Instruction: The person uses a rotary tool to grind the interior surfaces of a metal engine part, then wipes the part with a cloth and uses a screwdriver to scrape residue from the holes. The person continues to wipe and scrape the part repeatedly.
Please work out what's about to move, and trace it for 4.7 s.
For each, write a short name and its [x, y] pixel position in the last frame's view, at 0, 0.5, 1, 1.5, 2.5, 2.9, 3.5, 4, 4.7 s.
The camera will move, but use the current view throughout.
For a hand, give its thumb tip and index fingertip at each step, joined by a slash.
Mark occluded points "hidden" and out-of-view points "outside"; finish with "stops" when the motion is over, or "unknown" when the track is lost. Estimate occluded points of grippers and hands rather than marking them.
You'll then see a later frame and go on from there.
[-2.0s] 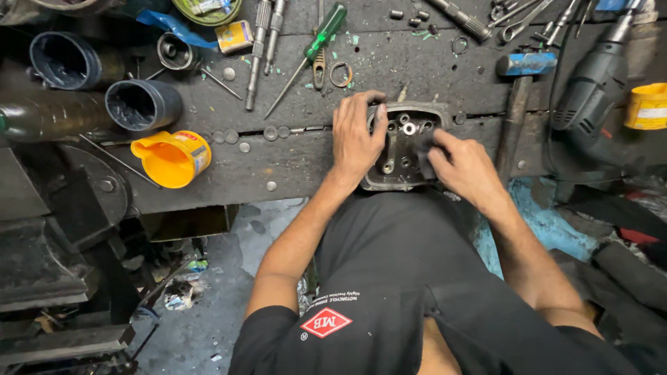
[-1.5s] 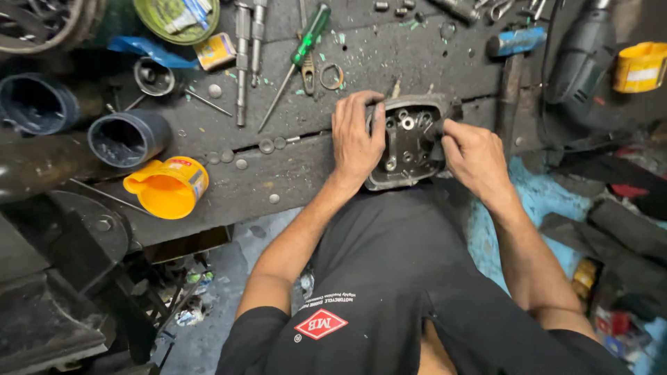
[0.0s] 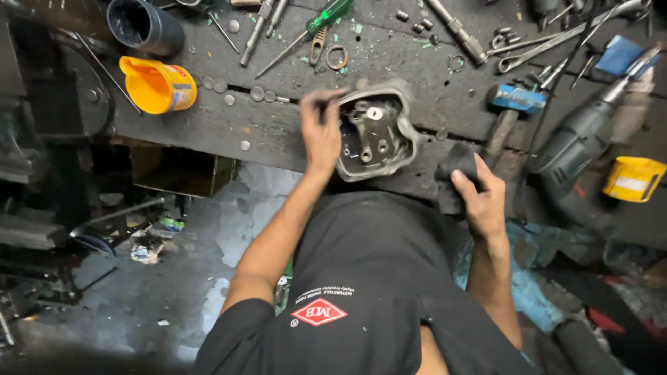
metal engine cylinder head: [373, 133] [391, 138] [393, 138] [398, 140] [395, 142] [395, 142] [395, 142] [401, 152] [403, 153]
dark grey cloth: [456, 175] [432, 157] [417, 143] [408, 164] [291, 153] [232, 92] [403, 126] [396, 136] [420, 132]
green-handled screwdriver: [310, 31] [310, 31] [310, 31] [310, 31] [294, 18] outside [483, 118] [434, 98] [437, 92]
left hand: [336, 102]/[332, 94] [342, 142]/[335, 136] [366, 115]/[370, 88] [389, 94]/[400, 83] [295, 123]/[295, 120] [273, 76]/[270, 62] [389, 146]/[397, 123] [393, 132]/[394, 114] [406, 116]/[415, 89]
right hand: [455, 174]/[451, 165] [423, 160]/[427, 151] [426, 151]/[423, 141] [415, 160]/[409, 151] [344, 11]/outside outside [541, 111]/[524, 91] [420, 91]/[425, 80] [420, 97]/[443, 80]

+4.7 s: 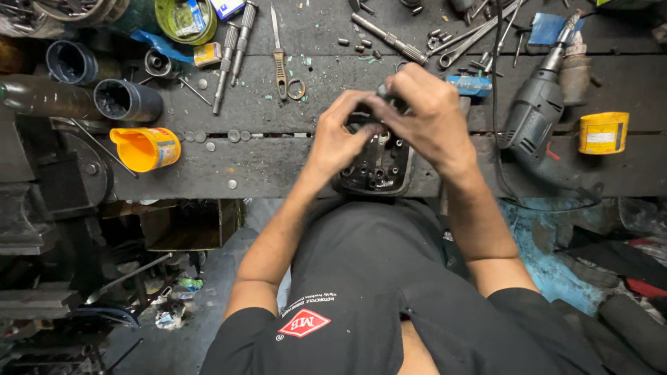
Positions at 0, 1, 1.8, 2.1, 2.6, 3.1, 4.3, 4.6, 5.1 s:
dark grey cloth: [360, 125] hidden [350, 164] stops
green-handled screwdriver: [382, 98] hidden hidden hidden hidden hidden [381, 93] [392, 93] [460, 126]
left hand: [370, 127]/[370, 103] [403, 102]/[405, 73] [408, 108]/[394, 74] [403, 100]/[413, 89] [396, 118]/[411, 111] [414, 96]/[412, 88] [384, 125]/[373, 90] [378, 124]/[380, 98] [350, 117]/[363, 102]
right hand: [371, 106]/[385, 87] [381, 97]/[383, 71] [373, 126]/[390, 65] [373, 134]/[390, 70] [384, 139]/[391, 83] [381, 139]/[392, 82] [403, 95]/[401, 55] [421, 67]/[388, 74] [530, 110]/[465, 120]

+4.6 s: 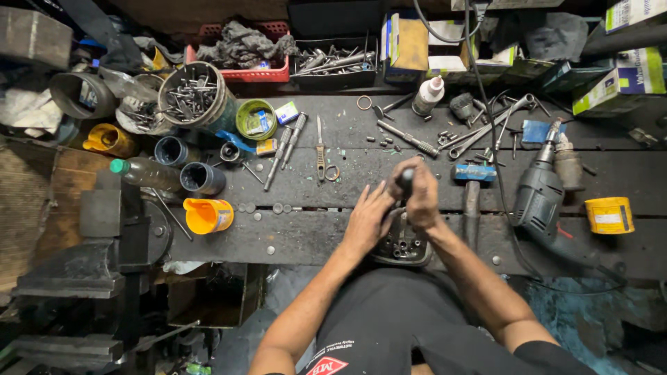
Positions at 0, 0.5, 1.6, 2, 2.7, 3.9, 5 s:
metal engine cylinder head: [402, 239] [390, 230] [390, 230] [390, 230] [390, 230] [390, 227] [383, 225]
dark grey cloth: [373, 222] [373, 222] [373, 222] [373, 222] [373, 222] [373, 222] [300, 163]
green-handled screwdriver: [404, 184] [455, 203] [449, 118] hidden hidden hidden hidden
left hand: [395, 213]/[396, 192] [372, 198]/[382, 189] [308, 237]/[309, 245] [313, 237]/[314, 246] [325, 216]/[315, 196] [348, 219]/[355, 193] [279, 202]/[278, 197]
right hand: [424, 166]/[400, 171] [503, 191]/[458, 198] [448, 120]/[441, 120] [374, 77]/[381, 62] [434, 204]/[438, 192] [430, 216]/[418, 190] [422, 213]/[418, 204]

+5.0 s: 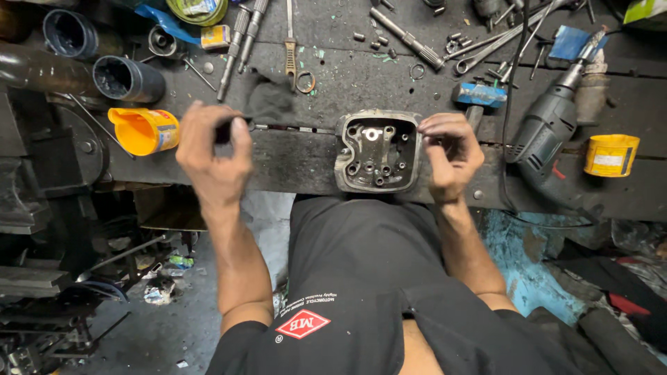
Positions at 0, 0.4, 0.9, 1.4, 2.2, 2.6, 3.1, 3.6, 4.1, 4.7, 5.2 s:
metal engine cylinder head: [379, 152] [379, 152] [379, 152] [379, 152] [373, 151] [371, 150] [375, 152] [379, 151] [387, 140] stops
dark grey cloth: [265, 100] [340, 218] [413, 209] [382, 161] [382, 156] [371, 176] [373, 173] [378, 174] [413, 202] [327, 194] [408, 175]
left hand: [242, 121]/[239, 114] [338, 194]/[341, 180] [389, 221]/[391, 207] [349, 175]/[351, 170] [328, 155]/[333, 156] [336, 170]/[338, 167] [331, 183]/[333, 180] [319, 184]/[322, 179] [314, 181]/[321, 179] [316, 183]/[321, 173] [370, 220]/[372, 213]
right hand: [432, 141]/[431, 131] [350, 213]/[352, 199] [403, 173]/[397, 179] [376, 160]/[375, 151] [386, 158]/[384, 147] [377, 185]/[372, 168] [378, 192]/[372, 172] [378, 198]/[376, 173] [439, 184]/[399, 178] [354, 202]/[345, 183] [402, 161]/[392, 153]

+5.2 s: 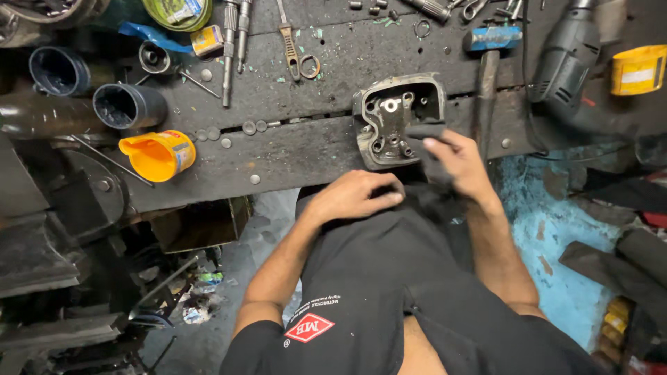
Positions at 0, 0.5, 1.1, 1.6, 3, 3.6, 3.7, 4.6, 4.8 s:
dark grey cloth: [432, 151] [393, 112] [436, 155] [456, 172] [413, 117] [396, 102] [397, 96] [386, 103] [386, 96]
left hand: [399, 203]/[399, 195] [420, 192]/[419, 184] [424, 185]/[417, 175] [408, 162]/[412, 158] [417, 187]/[416, 180] [417, 175]/[414, 170] [418, 175]/[414, 170] stops
right hand: [422, 137]/[409, 130] [397, 125]/[394, 111] [424, 140]/[412, 137] [454, 132]/[443, 134] [414, 133]/[408, 120] [408, 108]/[405, 102] [410, 108]/[409, 100] [409, 108]/[405, 98] [404, 116]/[399, 98]

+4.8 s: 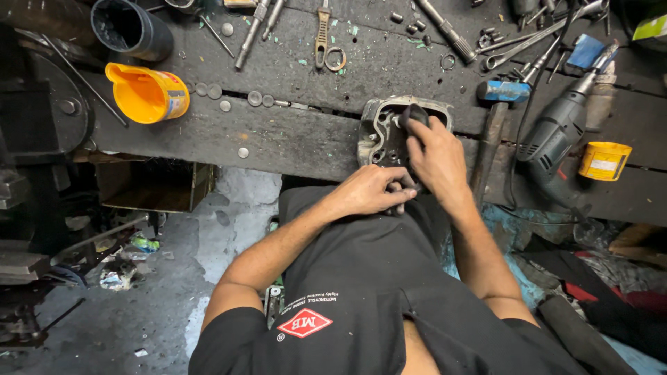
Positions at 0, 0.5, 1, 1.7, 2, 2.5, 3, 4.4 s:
metal engine cylinder head: [403, 139] [403, 139] [403, 139] [397, 143] [464, 137] [482, 162] [447, 146] [399, 138]
dark grey cloth: [415, 118] [414, 125] [370, 149] [225, 41] [225, 41] [225, 41] [225, 41] [375, 158]
left hand: [413, 195]/[409, 189] [406, 190]/[403, 188] [339, 153]/[338, 137] [368, 128]/[374, 90] [385, 182]/[417, 124] [384, 205]/[416, 151] [400, 152]/[409, 104] [362, 134]/[355, 122]
right hand: [411, 140]/[410, 122] [409, 135]/[409, 115] [409, 178]/[389, 165] [435, 153]/[452, 96] [497, 195]/[558, 126] [510, 240]/[634, 217] [498, 188]/[558, 120] [398, 163]/[413, 122]

